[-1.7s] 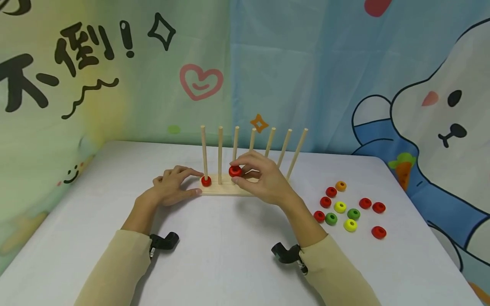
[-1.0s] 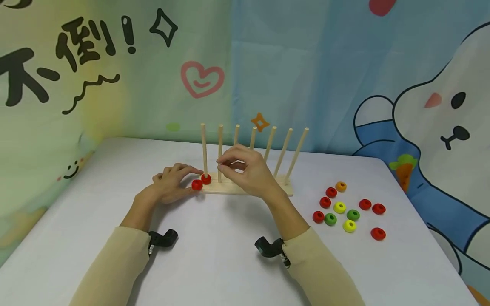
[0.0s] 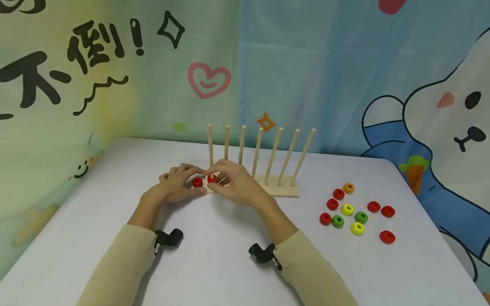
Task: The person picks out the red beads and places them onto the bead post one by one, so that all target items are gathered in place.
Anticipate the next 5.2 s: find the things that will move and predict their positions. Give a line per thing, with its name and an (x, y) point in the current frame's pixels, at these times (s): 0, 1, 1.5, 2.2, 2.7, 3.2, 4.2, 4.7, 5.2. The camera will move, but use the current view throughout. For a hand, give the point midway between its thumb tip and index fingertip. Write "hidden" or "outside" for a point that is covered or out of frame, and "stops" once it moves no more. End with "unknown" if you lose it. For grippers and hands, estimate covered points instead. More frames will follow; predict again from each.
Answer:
red wooden bead: (198, 182) (198, 182) (198, 182) (198, 189) (199, 194) (201, 191) (207, 180) (208, 174) (210, 162)
left hand: (213, 180) (206, 184) (195, 185) (184, 185) (182, 185) (190, 184) (208, 183) (213, 181) (216, 181)
right hand: (215, 180) (208, 184) (202, 187) (203, 189) (204, 195) (204, 192) (210, 183) (212, 177) (213, 164)

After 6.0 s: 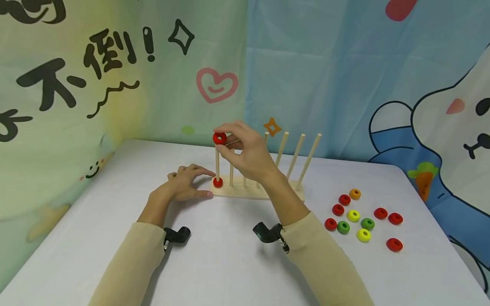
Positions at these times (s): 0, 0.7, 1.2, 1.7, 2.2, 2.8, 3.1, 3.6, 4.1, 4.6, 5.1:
red wooden bead: (220, 139) (217, 127) (218, 162) (218, 178) stops
right hand: (223, 141) (220, 130) (219, 131) (224, 142) (247, 165) (278, 181) (289, 185) (316, 193) (336, 202) (339, 214) (337, 219)

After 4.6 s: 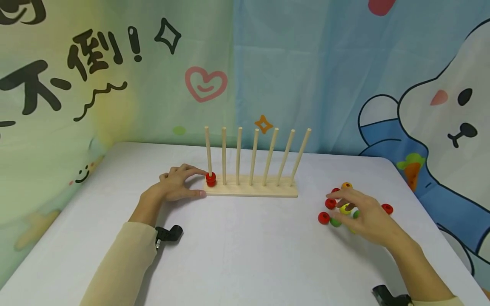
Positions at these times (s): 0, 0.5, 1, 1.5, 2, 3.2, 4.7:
red wooden bead: (324, 218) (324, 218) (324, 218) (323, 217) (323, 204) (313, 192) (284, 182)
right hand: (332, 207) (330, 212) (329, 215) (326, 217) (324, 205) (312, 194) (283, 185)

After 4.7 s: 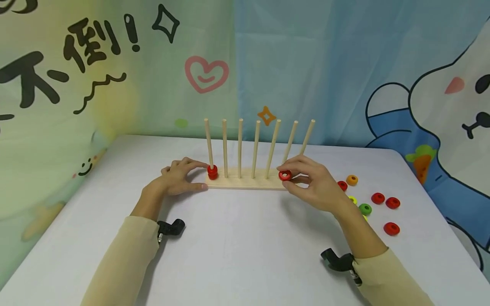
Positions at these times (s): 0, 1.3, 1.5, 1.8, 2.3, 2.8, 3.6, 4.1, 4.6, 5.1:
red wooden bead: (286, 175) (252, 168) (248, 163) (241, 160) (236, 159) (227, 152) (208, 146) (204, 134) (204, 123) (207, 118)
right hand: (286, 178) (252, 170) (248, 165) (242, 163) (237, 162) (229, 155) (211, 149) (205, 137) (206, 126) (207, 121)

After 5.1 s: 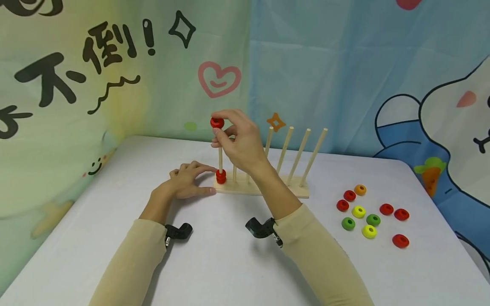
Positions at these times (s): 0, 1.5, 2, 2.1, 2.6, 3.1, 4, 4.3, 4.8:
red wooden bead: (217, 122) (220, 169) stops
right hand: (219, 126) (242, 145) (253, 157) (256, 159) (273, 165) (284, 171) (309, 181) (317, 183) (334, 188)

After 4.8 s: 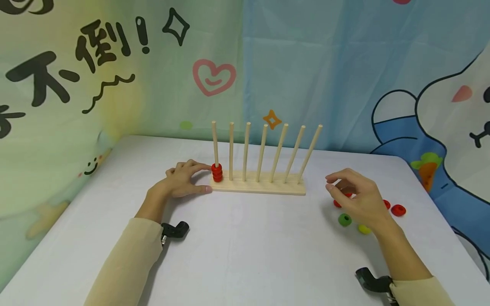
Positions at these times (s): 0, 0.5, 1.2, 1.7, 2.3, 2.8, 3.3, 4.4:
right hand: (330, 185) (348, 191) (372, 205) (384, 214) (392, 227) (391, 233) (393, 236) (391, 232)

